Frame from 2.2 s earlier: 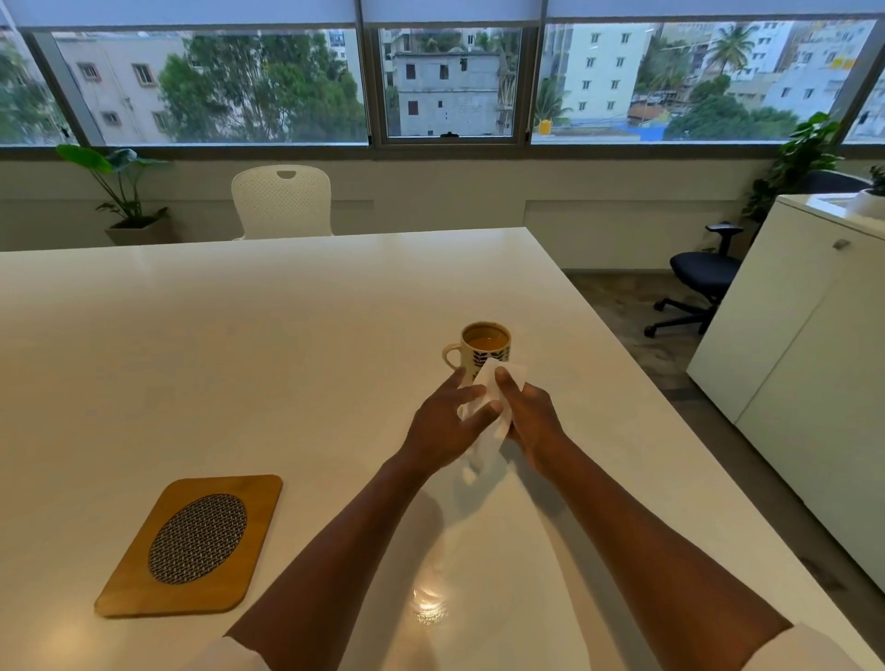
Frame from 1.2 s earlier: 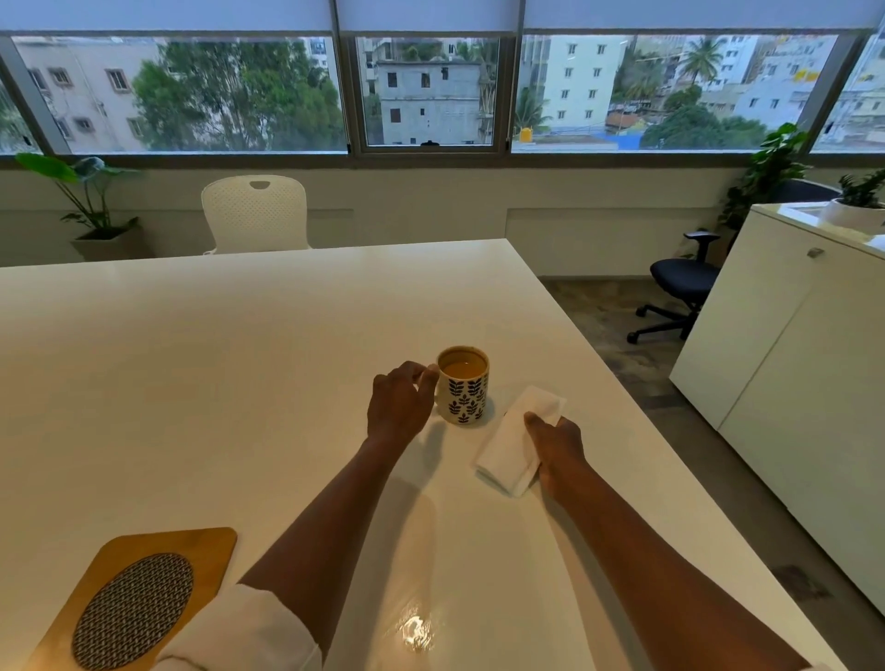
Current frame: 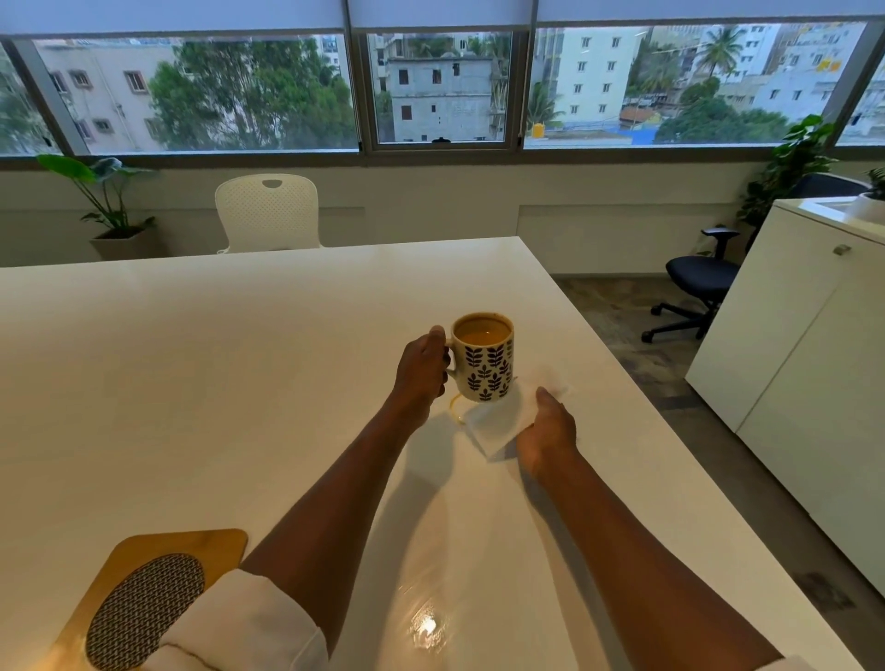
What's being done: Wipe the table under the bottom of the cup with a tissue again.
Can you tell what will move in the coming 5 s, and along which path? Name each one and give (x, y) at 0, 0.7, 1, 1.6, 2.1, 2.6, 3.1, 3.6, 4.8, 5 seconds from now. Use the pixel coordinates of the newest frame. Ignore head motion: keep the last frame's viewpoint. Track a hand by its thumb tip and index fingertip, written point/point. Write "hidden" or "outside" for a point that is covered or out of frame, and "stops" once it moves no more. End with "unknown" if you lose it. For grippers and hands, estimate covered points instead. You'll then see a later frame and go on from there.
leaf-patterned mug: (483, 357) (482, 354) (474, 355) (461, 359) (443, 371) (461, 372) (457, 367) (437, 367) (399, 367) (395, 366)
white paper tissue: (503, 418) (488, 400) (482, 400) (438, 412) (434, 424) (485, 414) (437, 430) (476, 442) (486, 397) (477, 391)
left hand: (436, 329)/(446, 356) (426, 314)/(440, 350) (417, 315)/(428, 352) (398, 311)/(413, 352) (384, 325)/(398, 361) (399, 328)/(410, 366) (394, 322)/(411, 360) (377, 331)/(389, 367) (345, 338)/(357, 372) (344, 339)/(357, 373)
right hand: (536, 390)/(527, 387) (509, 368)/(488, 351) (504, 370)/(478, 354) (450, 368)/(409, 358) (446, 416)/(448, 398) (492, 386)/(499, 372) (451, 397)/(445, 389) (485, 402)/(466, 397) (506, 400)/(490, 374) (494, 390)/(483, 382)

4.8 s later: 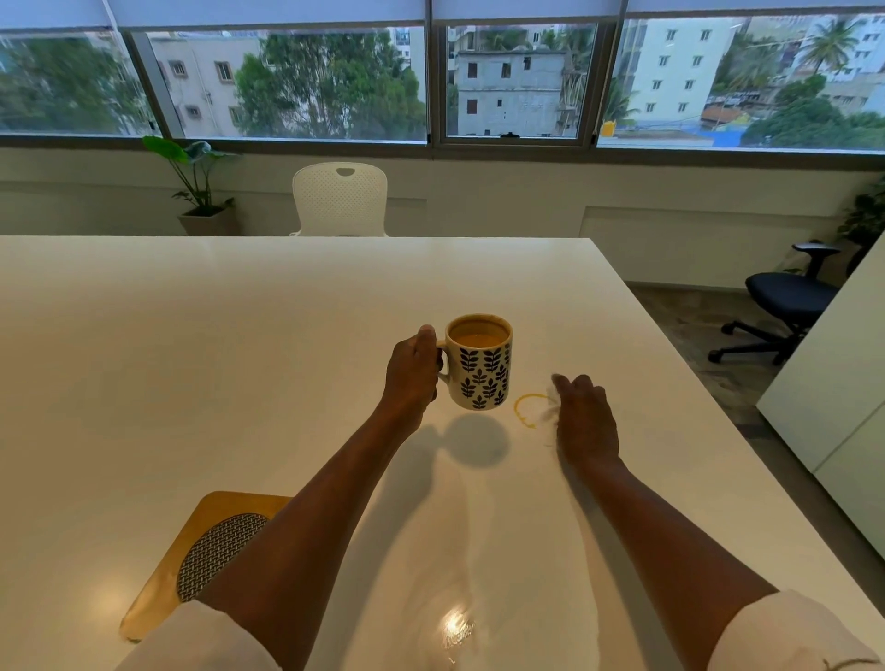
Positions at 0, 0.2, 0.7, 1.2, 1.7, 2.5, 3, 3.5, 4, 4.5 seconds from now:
leaf-patterned mug: (478, 361) (474, 361) (470, 361) (474, 365) (463, 377) (510, 370) (534, 391) (539, 397) stops
white paper tissue: (553, 401) (544, 394) (496, 434) (493, 480) (554, 408) (499, 507) (553, 442) (552, 447) (545, 455) hidden
left hand: (424, 327)/(434, 362) (422, 329)/(433, 363) (418, 330)/(433, 363) (419, 332)/(434, 367) (407, 343)/(422, 380) (461, 338)/(474, 371) (490, 359)/(499, 391) (497, 362)/(505, 395) (462, 415)/(466, 414) (422, 498)/(419, 453)
right hand: (575, 407)/(559, 378) (563, 395)/(550, 386) (497, 419)/(501, 390) (517, 501)/(493, 454) (571, 432)/(560, 390) (538, 523)/(498, 475) (595, 478)/(559, 435) (592, 479)/(558, 435) (577, 486)/(547, 439) (485, 504)/(499, 459)

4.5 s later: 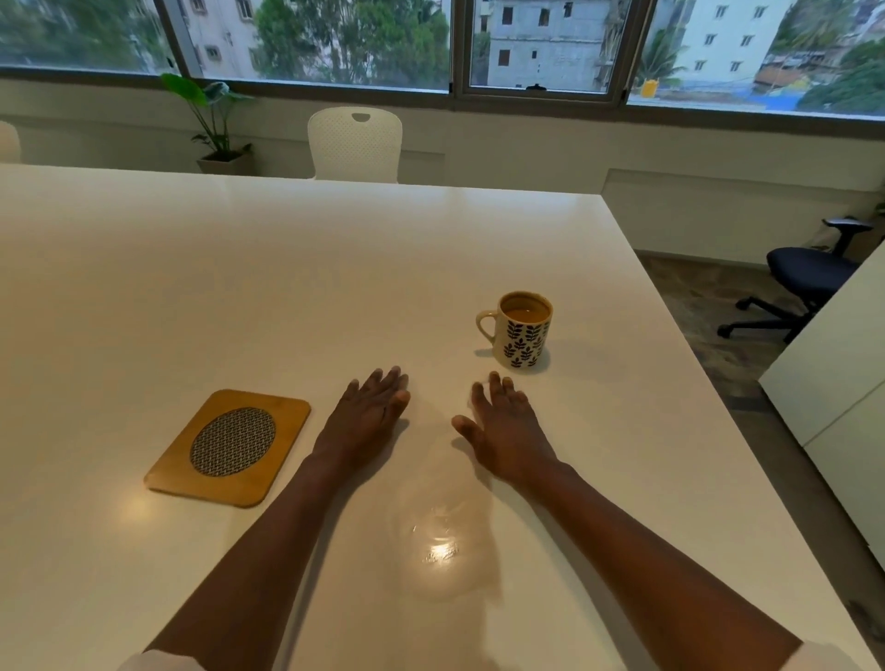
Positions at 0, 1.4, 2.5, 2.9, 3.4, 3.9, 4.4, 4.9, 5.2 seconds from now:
white paper tissue: hidden hidden (425, 468) (361, 553) (496, 557) (461, 447) (374, 606) (590, 567) (680, 622)
left hand: (402, 409)/(403, 372) (372, 433)/(379, 402) (367, 426)/(375, 400) (365, 427)/(375, 400) (370, 441)/(375, 401) (370, 442)/(376, 400) (360, 446)/(377, 406) (441, 491)/(466, 456) (650, 600)/(622, 499)
right hand: (457, 416)/(476, 382) (568, 464)/(627, 442) (437, 475)/(428, 430) (365, 543)/(374, 512) (524, 551)/(514, 528) (472, 438)/(475, 427) (400, 601)/(381, 578) (624, 547)/(598, 535) (662, 571)/(656, 552)

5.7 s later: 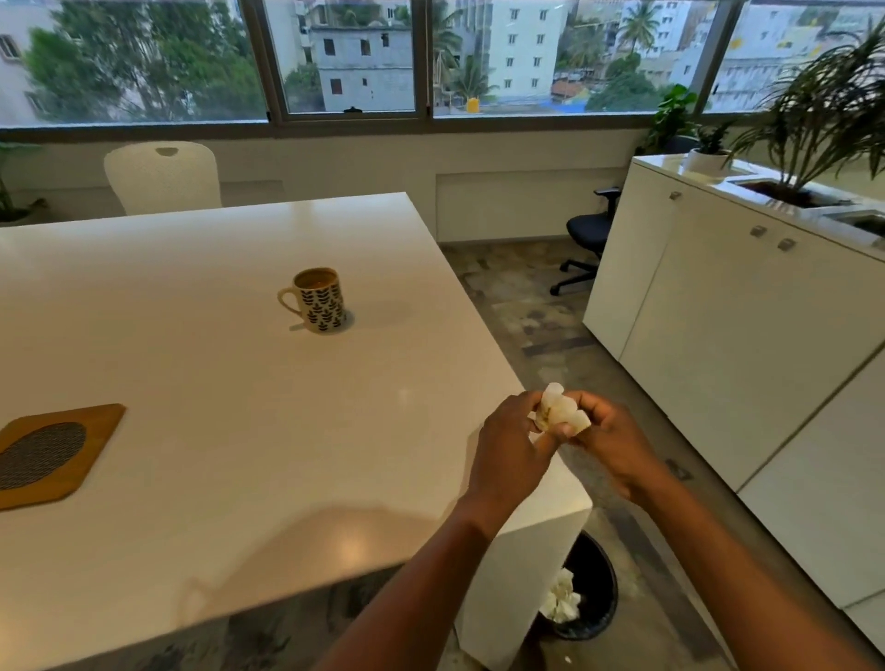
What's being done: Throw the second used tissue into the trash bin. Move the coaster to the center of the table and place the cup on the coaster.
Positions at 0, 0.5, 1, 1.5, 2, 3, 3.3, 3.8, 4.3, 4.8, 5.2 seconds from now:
white paper tissue: (559, 414) (657, 452) (627, 515) (613, 535) (605, 524) (582, 587) (582, 587) (582, 587) hidden hidden hidden
left hand: (577, 424)/(557, 395) (681, 453)/(676, 440) (640, 513)/(642, 506) (598, 505)/(592, 494) (580, 499)/(567, 483) (604, 474)/(575, 451) (622, 427)/(591, 400) (542, 346)/(509, 303) (345, 350)/(296, 311) (157, 402)/(104, 372) (27, 458)/outside
right hand: (553, 419)/(546, 407) (679, 443)/(669, 433) (642, 502)/(647, 500) (626, 517)/(628, 511) (620, 510)/(613, 494) (623, 461)/(618, 457) (636, 409)/(631, 402) (567, 330)/(567, 319) (388, 325)/(395, 303) (207, 378)/(221, 349) (93, 440)/(123, 391)

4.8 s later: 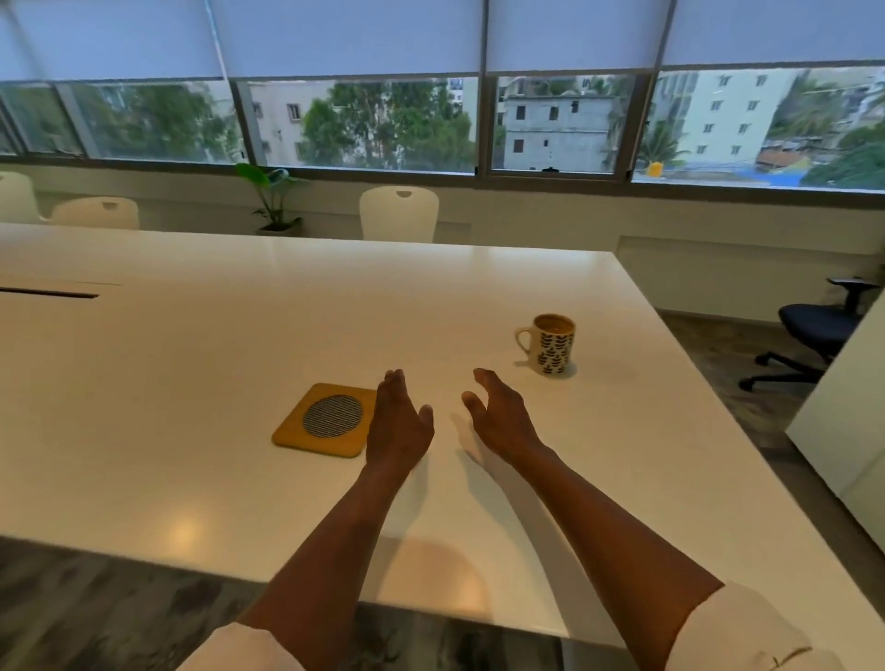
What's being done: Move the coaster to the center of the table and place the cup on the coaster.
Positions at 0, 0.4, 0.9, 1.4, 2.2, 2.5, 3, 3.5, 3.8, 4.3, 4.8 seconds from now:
square wooden coaster with mesh center: (332, 416) (332, 416) (334, 418) (344, 421) (485, 438) (513, 445) stops
left hand: (424, 402)/(392, 368) (328, 419)/(302, 389) (297, 423)/(283, 420) (304, 423)/(292, 419) (455, 437)/(440, 437) (486, 449)/(463, 441) (487, 486)/(458, 437) (490, 481)/(466, 430) (480, 480)/(462, 429) (481, 369)/(476, 359) (506, 335)/(508, 337)
right hand: (465, 394)/(475, 370) (370, 419)/(391, 385) (341, 463)/(371, 388) (356, 465)/(379, 385) (513, 487)/(524, 397) (554, 496)/(553, 403) (563, 499)/(568, 415) (553, 497)/(562, 421) (554, 471)/(561, 423) (580, 440)/(594, 414) (580, 437)/(595, 410)

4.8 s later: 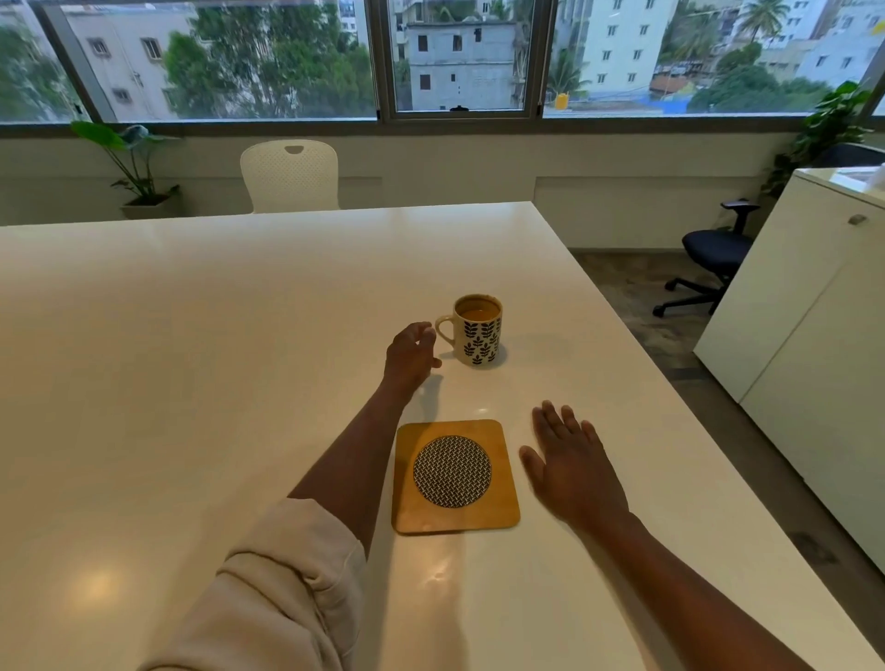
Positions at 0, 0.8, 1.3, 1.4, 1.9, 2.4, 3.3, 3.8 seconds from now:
leaf-patterned mug: (477, 329) (477, 329) (476, 333) (475, 335) (460, 370) (455, 417) (457, 444) (457, 444)
left hand: (429, 331)/(433, 330) (447, 312)/(450, 332) (445, 313)/(446, 330) (443, 314)/(443, 332) (421, 347)/(424, 369) (410, 387)/(412, 415) (408, 407)/(409, 443) (389, 413)/(403, 432)

